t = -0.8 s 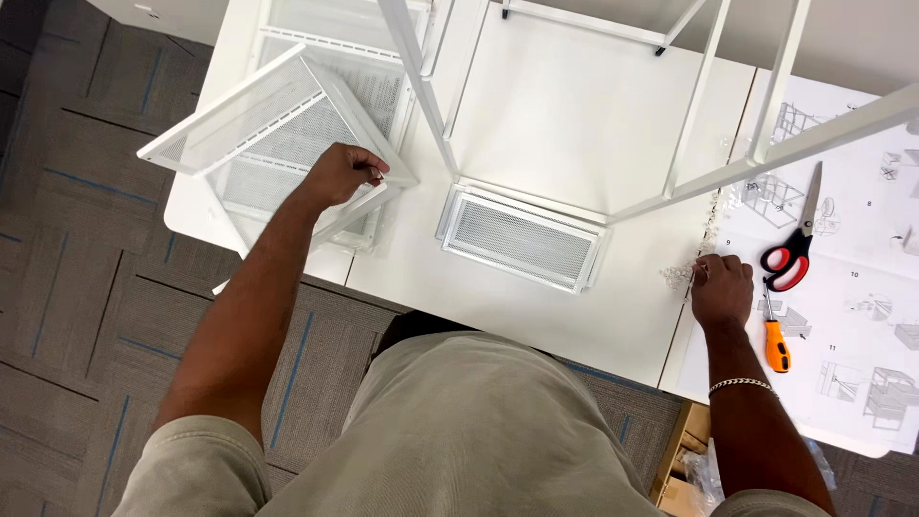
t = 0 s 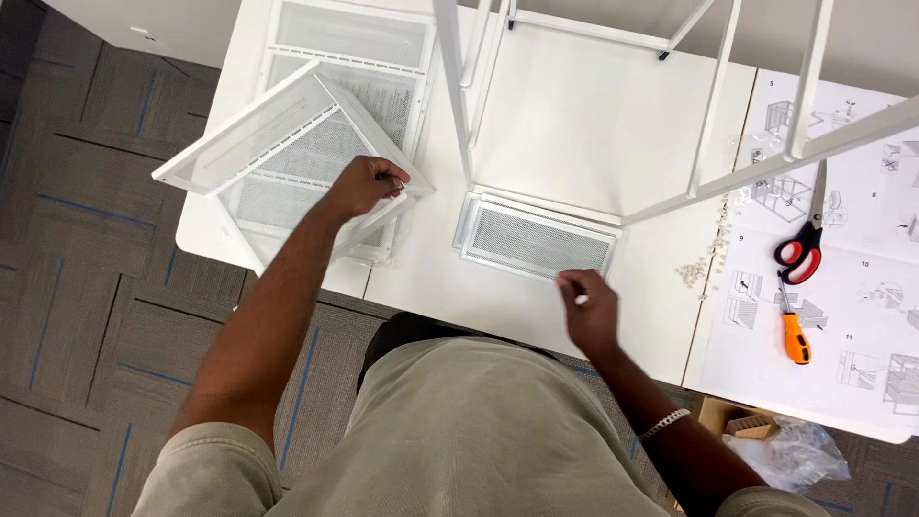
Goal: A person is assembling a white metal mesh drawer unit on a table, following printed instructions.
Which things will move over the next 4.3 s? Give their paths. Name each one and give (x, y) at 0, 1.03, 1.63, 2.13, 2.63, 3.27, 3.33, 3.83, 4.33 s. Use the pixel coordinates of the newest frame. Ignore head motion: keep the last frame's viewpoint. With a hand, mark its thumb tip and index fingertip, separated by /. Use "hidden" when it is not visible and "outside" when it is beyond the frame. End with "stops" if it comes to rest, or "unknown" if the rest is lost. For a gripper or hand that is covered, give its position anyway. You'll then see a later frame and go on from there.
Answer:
small white plastic fastener: (582, 299) (399, 172) (415, 188) (428, 201) (423, 212) (417, 177) (412, 173) stops
left hand: (396, 185)/(406, 180) (399, 182)/(405, 178) (409, 160)/(418, 161) (392, 167)/(400, 168) (398, 179)/(400, 178) (382, 182)/(397, 181) (381, 182)/(397, 181) (315, 88)/(311, 41) (318, 68)/(323, 64)
right hand: (561, 278)/(561, 275) (391, 183)/(391, 177) (415, 175)/(418, 171) (431, 202)/(424, 200) (424, 213)/(418, 209) (421, 175)/(414, 172) (417, 170)/(410, 167) stops

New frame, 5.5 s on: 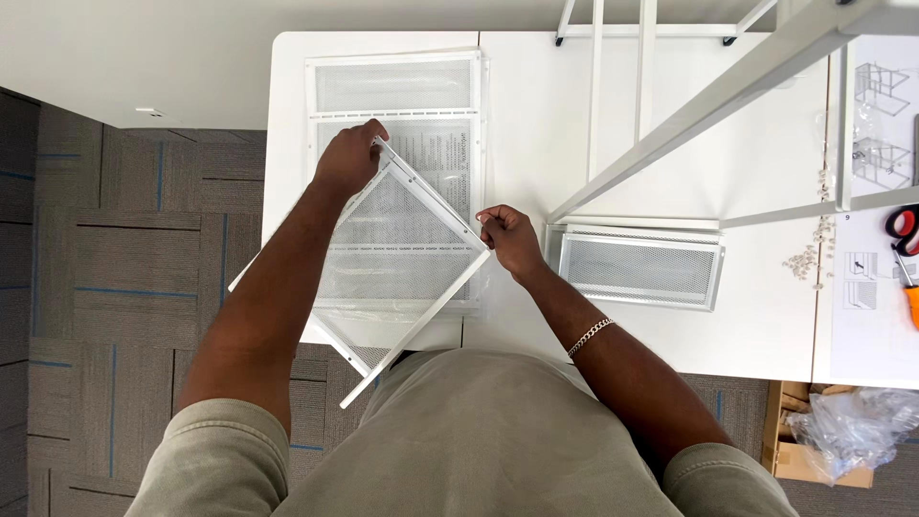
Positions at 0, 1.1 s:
small white plastic fastener: (482, 217) (507, 231)
left hand: (375, 148)/(382, 140) (291, 165)/(302, 151)
right hand: (484, 219)/(476, 218) (501, 221)/(495, 225)

